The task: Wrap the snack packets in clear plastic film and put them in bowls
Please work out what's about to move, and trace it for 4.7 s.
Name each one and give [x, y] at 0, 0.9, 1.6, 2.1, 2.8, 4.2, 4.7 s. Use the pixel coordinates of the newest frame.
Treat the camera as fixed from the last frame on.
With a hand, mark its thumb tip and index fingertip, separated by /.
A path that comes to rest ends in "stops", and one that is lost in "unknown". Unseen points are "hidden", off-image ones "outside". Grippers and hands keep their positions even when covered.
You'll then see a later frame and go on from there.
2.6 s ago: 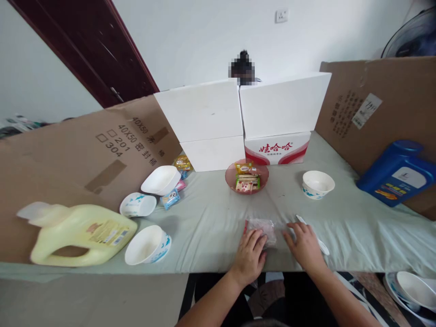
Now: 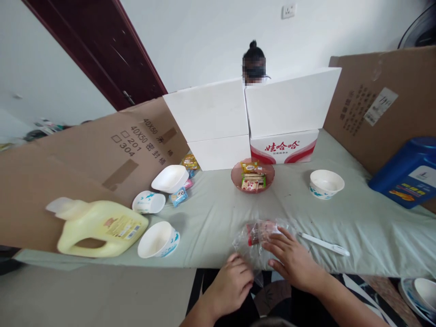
red and white snack packet: [262, 233] [266, 225] [254, 171] [262, 172] stops
clear plastic film: [259, 243] [258, 251] [253, 236] [255, 236] [248, 237] [264, 233] [264, 233]
left hand: [250, 279]/[255, 285] [263, 232]/[267, 219] [250, 171]/[248, 170] [258, 267]/[260, 249] [231, 286]/[238, 264] [239, 217]/[233, 217] [266, 248]/[270, 236]
right hand: [271, 258]/[264, 248] [276, 252]/[279, 254] [276, 251]/[279, 254] [276, 253]/[273, 248] [285, 265]/[275, 243] [297, 240]/[293, 228] [292, 239]/[285, 230]

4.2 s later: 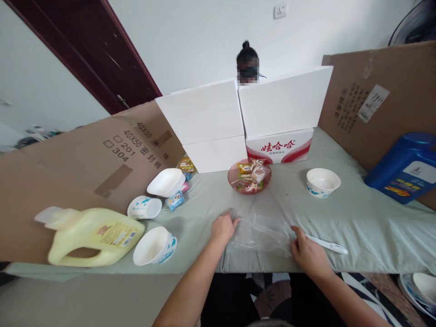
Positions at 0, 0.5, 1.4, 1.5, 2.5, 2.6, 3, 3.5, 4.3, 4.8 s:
clear plastic film: [262, 234] [262, 234] [250, 237] [247, 237] [253, 246] [253, 245] [255, 233] [261, 238] stops
left hand: [237, 219]/[231, 219] [264, 249]/[268, 237] [238, 235]/[236, 218] [226, 235]/[225, 221] [217, 255]/[224, 253] [218, 255]/[225, 252] [217, 249]/[225, 247] [228, 233]/[231, 227] [245, 248]/[240, 227] [260, 256]/[260, 241]
right hand: [295, 240]/[291, 228] [290, 239]/[283, 230] [268, 252]/[263, 231] [274, 260]/[268, 238] [290, 273]/[279, 243] [288, 269]/[278, 251] [292, 243]/[290, 247] [294, 235]/[290, 231] [277, 254]/[279, 232] [273, 239]/[266, 227]

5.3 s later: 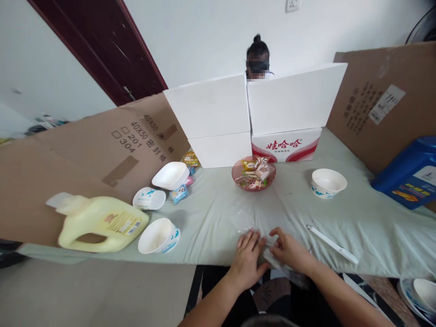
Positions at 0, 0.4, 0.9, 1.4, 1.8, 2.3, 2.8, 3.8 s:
clear plastic film: [268, 252] [270, 261] [267, 259] [257, 235] [253, 234] [255, 238] [251, 231] [261, 231]
left hand: [266, 263]/[266, 238] [264, 254]/[271, 245] [263, 256]/[269, 249] [268, 261]/[268, 251] [257, 255]/[261, 257] [244, 251]/[254, 240] [246, 231]/[248, 229] [259, 229]/[257, 222]
right hand: [273, 249]/[268, 237] [278, 244]/[270, 243] [281, 252]/[270, 243] [258, 229]/[259, 231] [249, 223]/[250, 221] [248, 219]/[251, 216] [256, 235]/[254, 225] [268, 216]/[266, 222]

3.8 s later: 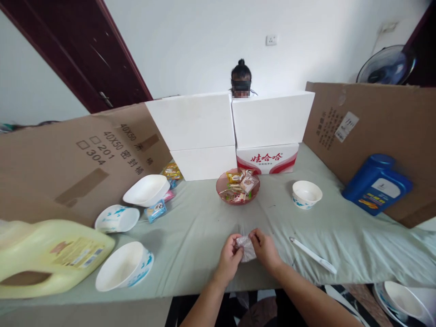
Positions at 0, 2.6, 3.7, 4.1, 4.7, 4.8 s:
clear plastic film: [246, 248] [306, 195] stops
white rectangular dish: [146, 190] [94, 255] [101, 254] stops
pink snack packet: [168, 196] [168, 196] [191, 213] [200, 219] [189, 233] [192, 237]
blue biscuit packet: hidden [145, 191] [192, 197] [201, 199] [217, 212] [224, 216]
clear plastic film: hidden hidden hidden [202, 198] [217, 210] [224, 215]
left hand: [244, 246]/[242, 239] [161, 232]/[157, 230] unknown

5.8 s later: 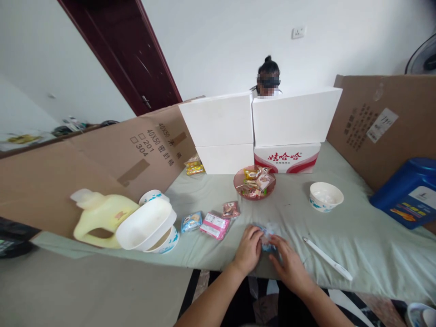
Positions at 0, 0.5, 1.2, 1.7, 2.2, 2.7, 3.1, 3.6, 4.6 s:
white utility knife: [328, 259] [328, 259] [314, 245] [267, 239] [318, 249] stops
blue biscuit packet: [266, 240] [260, 238] [260, 236] [257, 236] [257, 238] [256, 237] [258, 238] stops
clear plastic film: [267, 237] [261, 236] [260, 235] [258, 234] [255, 234] [253, 235] [258, 226] [255, 228] [253, 254]
left hand: [259, 241]/[266, 232] [245, 224]/[245, 214] [254, 249]/[262, 241] [254, 248]/[260, 244] [239, 236]/[240, 234] [255, 259]/[262, 259] [250, 234]/[252, 224] [249, 247]/[253, 245] [257, 248]/[260, 234]
right hand: [273, 255]/[266, 243] [271, 266]/[259, 252] [314, 246]/[311, 241] [271, 241]/[263, 239] [281, 244]/[277, 235] [269, 244]/[264, 236] [272, 243]/[264, 238] [274, 245]/[272, 250] [274, 236]/[264, 226]

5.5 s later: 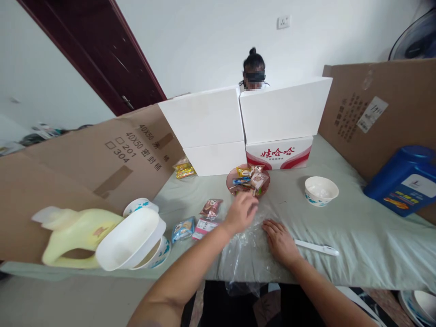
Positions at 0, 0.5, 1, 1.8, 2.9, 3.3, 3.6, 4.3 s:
clear plastic film: [250, 251] [257, 250] [261, 235] [271, 230] [262, 239] [264, 238] [265, 237] [270, 238]
left hand: [255, 206]/[259, 203] [231, 291]/[240, 281] [235, 233]/[238, 228] [264, 231]/[264, 225] [230, 251]/[235, 252] [232, 230]/[233, 230] [235, 229]/[234, 228] [261, 253]/[255, 228]
right hand: [269, 234]/[260, 227] [295, 290]/[285, 258] [295, 248]/[289, 247] [284, 233]/[280, 225] [300, 262]/[294, 259] [295, 234]/[293, 233] [295, 232]/[294, 229] [291, 239]/[291, 229]

